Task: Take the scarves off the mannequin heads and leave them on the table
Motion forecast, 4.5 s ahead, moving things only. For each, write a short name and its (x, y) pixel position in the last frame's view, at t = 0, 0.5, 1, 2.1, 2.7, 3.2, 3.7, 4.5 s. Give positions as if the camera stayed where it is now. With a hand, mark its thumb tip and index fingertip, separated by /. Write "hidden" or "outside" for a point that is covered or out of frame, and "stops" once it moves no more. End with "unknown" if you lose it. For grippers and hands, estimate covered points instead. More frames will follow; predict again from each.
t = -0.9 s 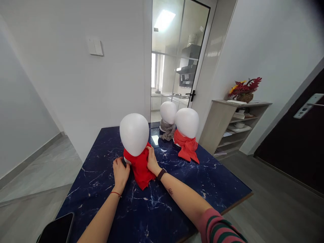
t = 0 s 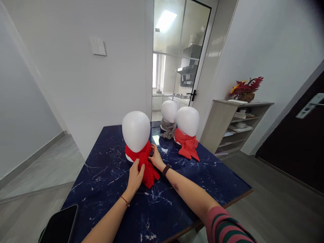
bright red scarf: (144, 161) (145, 163) (143, 164) (143, 161) (135, 156) (144, 156) (138, 153) (137, 154)
left hand: (144, 164)/(145, 164) (138, 164)/(141, 155) (135, 164)/(138, 158) (128, 162)/(129, 162) (115, 161)/(118, 160) (136, 166)/(140, 158) (118, 165)/(121, 157) (123, 158)/(124, 154)
right hand: (147, 157)/(151, 144) (148, 159)/(144, 153) (149, 157)/(144, 154) (153, 155)/(148, 151) (159, 149)/(159, 147) (158, 149)/(159, 148) (164, 144)/(163, 145) (157, 150)/(159, 149)

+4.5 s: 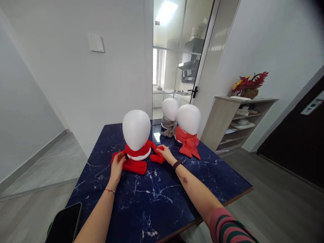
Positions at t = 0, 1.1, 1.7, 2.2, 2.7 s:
bright red scarf: (138, 153) (144, 152) (144, 152) (133, 154) (148, 166)
right hand: (157, 149)/(159, 147) (152, 116)/(151, 113) (169, 163)/(169, 157) (138, 102)/(136, 102) (153, 117)/(153, 123)

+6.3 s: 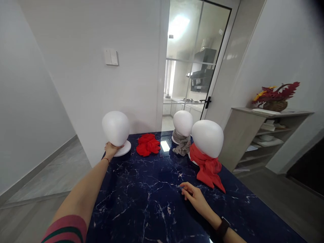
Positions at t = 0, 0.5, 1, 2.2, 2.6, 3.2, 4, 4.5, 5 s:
white foam mannequin head: (207, 139) (207, 139) (207, 139) (207, 139) (173, 148) (155, 161) stops
coral scarf: (207, 167) (207, 167) (207, 167) (204, 164) (177, 189) (160, 212) (157, 208) (152, 203) (147, 195)
left hand: (124, 146)/(115, 141) (127, 144)/(118, 139) (120, 156)/(111, 157) (129, 186)/(136, 176) (158, 195)/(153, 176) (149, 195)/(141, 179) (142, 198)/(140, 198) (135, 194)/(134, 193) unknown
right hand: (182, 189)/(180, 188) (182, 188)/(179, 189) (190, 182)/(187, 181) (213, 156)/(215, 159) (186, 171)/(187, 170) (169, 187)/(169, 185) unknown

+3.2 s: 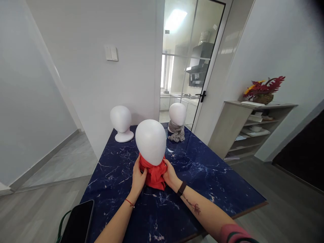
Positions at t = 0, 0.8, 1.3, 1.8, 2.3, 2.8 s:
coral scarf: (154, 173) (152, 173) (149, 170) (145, 166) (148, 169) (143, 168)
left hand: (146, 166)/(140, 155) (141, 170)/(139, 169) (135, 167)/(134, 166) unknown

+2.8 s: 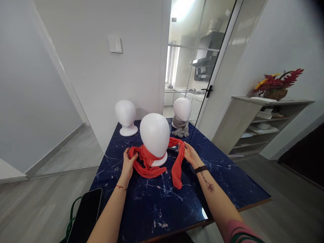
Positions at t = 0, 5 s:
coral scarf: (147, 161) (152, 144)
right hand: (181, 145)/(180, 144) (164, 157)/(166, 146)

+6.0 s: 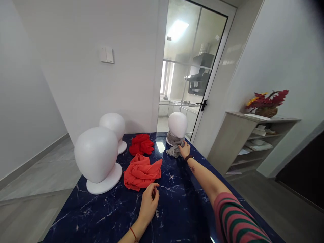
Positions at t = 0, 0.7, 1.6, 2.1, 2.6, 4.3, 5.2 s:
white foam mannequin head: (178, 126) (179, 126) (161, 178) (146, 200) (148, 196) (140, 210) (140, 210)
gray scarf: (175, 145) (176, 146) (164, 240) outside outside (148, 242) (128, 199)
left hand: (159, 190)/(161, 187) (159, 188)/(161, 186) (155, 196)/(146, 169) (145, 210)/(132, 179) (140, 219)/(130, 180) (105, 209)/(103, 202) (130, 226)/(130, 198)
right hand: (179, 145)/(182, 141) (179, 142)/(180, 142) (174, 223)/(176, 226) (157, 241)/(157, 221) (181, 238)/(179, 223) (171, 196)/(171, 196) (122, 138)/(118, 138)

